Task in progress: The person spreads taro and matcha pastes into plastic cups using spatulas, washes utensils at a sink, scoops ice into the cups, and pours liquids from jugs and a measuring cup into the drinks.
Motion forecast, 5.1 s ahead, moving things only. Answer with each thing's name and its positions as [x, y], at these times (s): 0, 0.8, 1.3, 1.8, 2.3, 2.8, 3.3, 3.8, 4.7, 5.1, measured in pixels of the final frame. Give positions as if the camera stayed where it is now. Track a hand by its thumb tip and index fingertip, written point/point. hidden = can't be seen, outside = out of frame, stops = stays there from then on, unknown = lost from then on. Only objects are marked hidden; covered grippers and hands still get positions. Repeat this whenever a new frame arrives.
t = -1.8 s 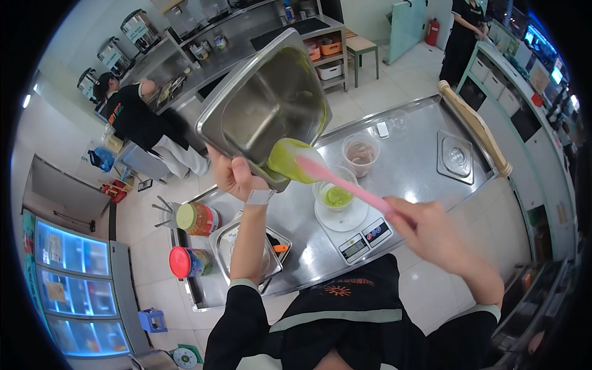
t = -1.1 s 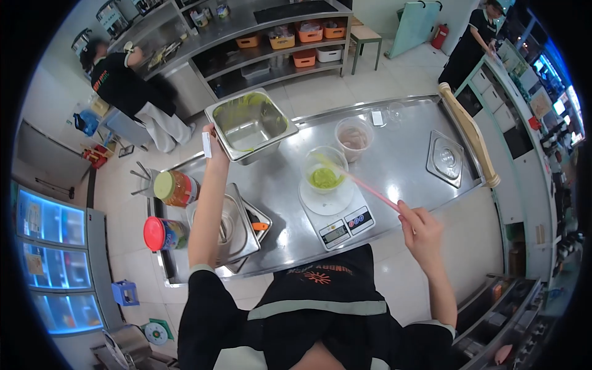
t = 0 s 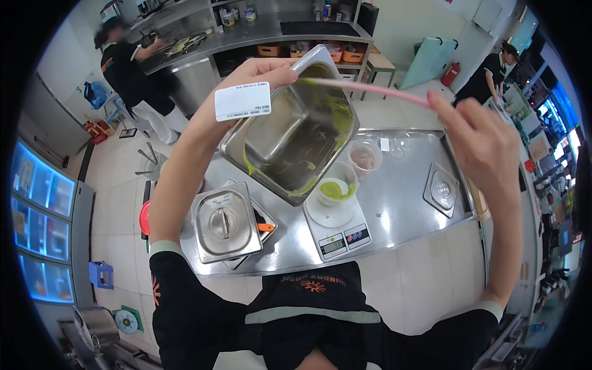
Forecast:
square steel pan: [291, 128] [300, 114] [284, 81] [271, 93] [273, 94] [265, 101] [271, 108] [260, 111] [262, 127] [356, 148]
pink spatula: [375, 90] [360, 171] [385, 167] [379, 205] [383, 192] [381, 233] [371, 194] [400, 183] [299, 165] [358, 210]
white label sticker: [242, 101] [247, 129] [224, 103] [207, 111] [209, 113] [200, 115] [201, 122] [195, 124] hidden hidden
left hand: [298, 74]/[309, 75] [289, 87]/[268, 100] [245, 45]/[241, 69] [225, 60]/[230, 47] [225, 66]/[231, 54] [215, 66]/[222, 59] [217, 72]/[224, 63] [208, 74]/[222, 81] [210, 121]/[225, 113] [298, 109]/[315, 110]
right hand: [458, 127]/[437, 98] [416, 195]/[411, 185] [432, 200]/[423, 195] [422, 228]/[420, 215] [420, 228]/[418, 212] [429, 253]/[422, 242] [404, 232]/[400, 222] [424, 223]/[426, 211] [348, 199]/[333, 171] [438, 217]/[433, 203]

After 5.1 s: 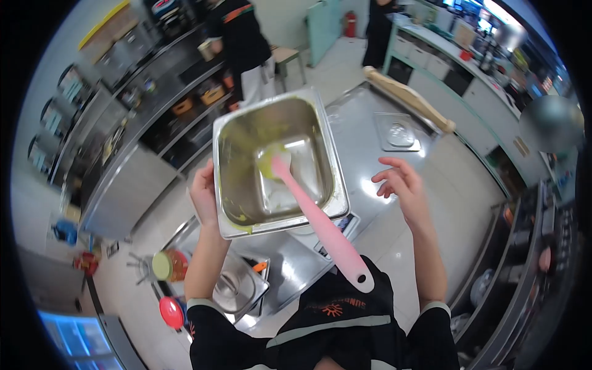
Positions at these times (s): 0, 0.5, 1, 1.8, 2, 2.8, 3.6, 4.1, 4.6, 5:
square steel pan: [278, 163] [243, 286] [344, 350] outside outside outside hidden hidden hidden hidden
pink spatula: [313, 213] [279, 304] [364, 356] outside outside outside hidden hidden hidden hidden
square steel lid: [398, 132] [398, 132] [403, 143] outside outside outside hidden hidden hidden hidden
white label sticker: hidden hidden hidden hidden outside outside outside outside [327, 280] [304, 234]
left hand: [210, 165]/[223, 156] [204, 303]/[212, 290] [294, 354]/[300, 336] outside outside outside outside outside/[416, 366] [331, 258]/[293, 250] [317, 211]/[282, 195]
right hand: [391, 170]/[381, 160] [420, 150]/[422, 148] [423, 150]/[425, 148] outside outside outside outside [421, 347]/[421, 339] [391, 252]/[387, 246] [306, 176]/[308, 145]

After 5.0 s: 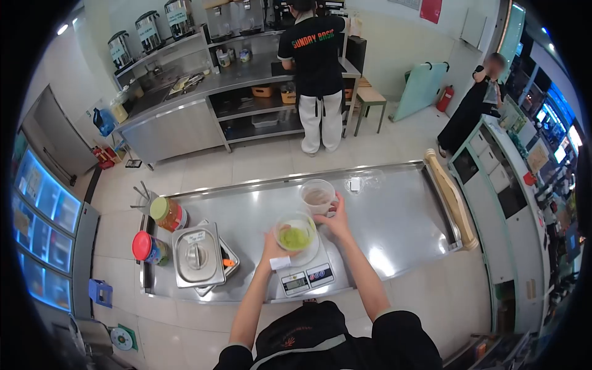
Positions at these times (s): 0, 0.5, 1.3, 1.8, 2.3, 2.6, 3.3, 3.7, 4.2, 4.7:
plastic cup with green matcha paste: [294, 234] [254, 274] outside [78, 338] [59, 264] [62, 209] [95, 131] [119, 102] [128, 92] [130, 90]
plastic cup with purple taro paste: [317, 198] [249, 227] [94, 355] [73, 329] [58, 255] [64, 200] [99, 125] [124, 95] [133, 89] [134, 89]
small clear container with labeled hinged lid: [363, 183] [363, 183] [161, 304] [109, 301] [82, 231] [89, 196] [135, 116] [154, 105] stops
left hand: [303, 252]/[285, 221] [243, 262]/[257, 247] outside/[109, 363] [83, 343]/[81, 335] [61, 268]/[62, 262] [61, 212]/[66, 206] [92, 135]/[100, 131] [116, 104]/[124, 102] [125, 93]/[132, 94] [127, 92]/[132, 93]
right hand: [315, 218]/[334, 193] [365, 188]/[369, 174] [153, 301]/[155, 302] [103, 291]/[105, 290] [80, 226]/[79, 225] [86, 194]/[87, 193] [132, 117]/[132, 115] [153, 103]/[153, 101] [164, 95]/[166, 91] [170, 93]/[171, 92]

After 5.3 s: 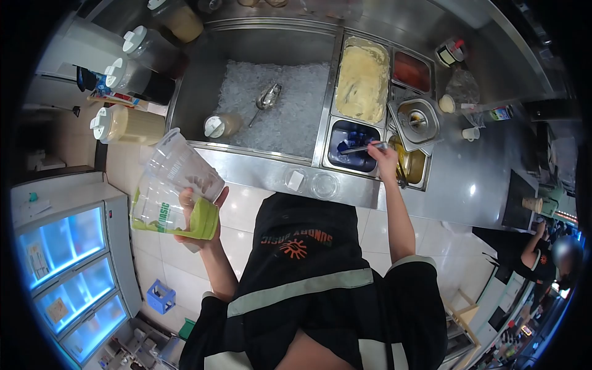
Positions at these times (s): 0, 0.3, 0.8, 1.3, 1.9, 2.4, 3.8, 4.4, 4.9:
plastic cup with green matcha paste: [175, 210] [174, 204] [169, 206] [165, 212] [170, 207] [174, 207] [190, 174] [311, 165] [328, 210]
plastic cup with purple taro paste: [185, 166] [187, 162] [182, 164] [179, 169] [187, 163] [187, 162] [217, 133] [339, 117] [339, 151]
small clear container with labeled hinged lid: [310, 183] [310, 183] [310, 183] [310, 183] [310, 183] [310, 183] [313, 187] [439, 195] [483, 196]
small metal tongs: [363, 148] [354, 182] [368, 149] [360, 151] [344, 176] [346, 150] stops
blue jelly cube: [342, 147] [324, 180] [324, 189] [324, 189] [324, 189] [324, 189] hidden hidden hidden
blue jelly cube: hidden hidden hidden [342, 153] [317, 182] [317, 186] hidden hidden hidden
left hand: [173, 240]/[186, 187] [171, 234]/[186, 183] [165, 235]/[181, 186] [163, 241]/[178, 190] [166, 232]/[184, 184] [168, 235]/[188, 185] [176, 202]/[209, 154] [310, 204]/[323, 151] [345, 243]/[335, 187]
right hand: [371, 147]/[372, 144] [362, 183]/[363, 176] [365, 152]/[370, 145] [369, 145]/[370, 143] [354, 172]/[355, 167] [347, 158]/[344, 143] [301, 192]/[319, 169] [448, 190]/[465, 186] [449, 107]/[450, 103]

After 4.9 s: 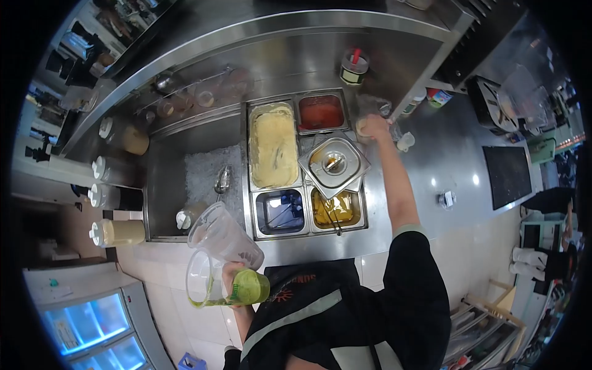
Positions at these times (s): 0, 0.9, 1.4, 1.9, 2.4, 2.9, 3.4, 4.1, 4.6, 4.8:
plastic cup with green matcha paste: [227, 282] [249, 269] [252, 275] [257, 275] [263, 274] [291, 227] [331, 190] [282, 197] [249, 244] [206, 256]
plastic cup with purple taro paste: [225, 237] [264, 227] [267, 229] [274, 231] [280, 228] [271, 197] [284, 173] [252, 176] [218, 214] [182, 249]
white label sticker: hidden hidden hidden hidden hidden [289, 271] [320, 243] [385, 224] hidden hidden
small cup of pale yellow pudding: [364, 129] [396, 197] [394, 196] [396, 200] [431, 166] [412, 201] [382, 234] [388, 220] [422, 201] [434, 185]
clear plastic bag: [372, 111] [412, 176] [406, 179] [386, 191] [414, 161] [411, 145] stops
left hand: [240, 306]/[237, 263] [251, 296]/[267, 255] [255, 300]/[272, 261] [254, 301]/[276, 263] [263, 303]/[281, 259] [309, 253]/[294, 219] [336, 215]/[312, 189] [307, 217]/[277, 190] [274, 256]/[247, 232] [226, 262]/[205, 253]
right hand: [365, 129]/[367, 124] [400, 185]/[408, 196] [397, 200]/[403, 191] [402, 189]/[391, 193] [435, 157]/[433, 156] [419, 198]/[418, 196] [316, 258]/[326, 248] [386, 225]/[392, 226] [428, 207]/[436, 212] [378, 185]/[396, 178]

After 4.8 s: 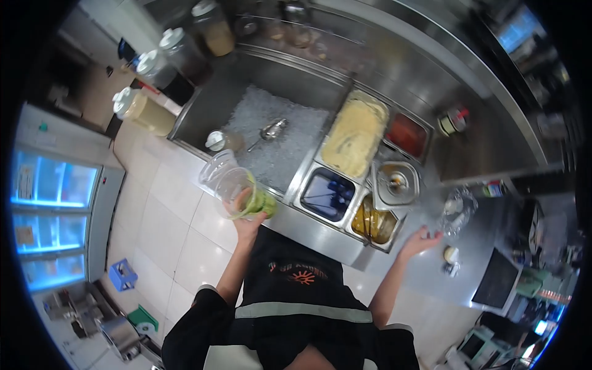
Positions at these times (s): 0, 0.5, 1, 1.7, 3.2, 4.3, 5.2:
plastic cup with green matcha paste: [245, 195] [172, 172] [175, 203] [186, 153] hidden [199, 184] [219, 159]
plastic cup with purple taro paste: [222, 173] [153, 163] [153, 191] [165, 144] hidden [180, 165] [219, 130]
metal ice scoop: [273, 129] [273, 129] [284, 136] [250, 145] [235, 157] [289, 145] [220, 84]
left hand: [265, 214]/[243, 191] [186, 169]/[169, 164] [185, 191]/[177, 191] [187, 157]/[179, 147] unknown
right hand: [425, 227]/[441, 230] [255, 150]/[261, 149] [288, 144]/[294, 144] [268, 133]/[270, 135] [251, 154]/[255, 157] [298, 143]/[301, 138] [231, 52]/[236, 54]

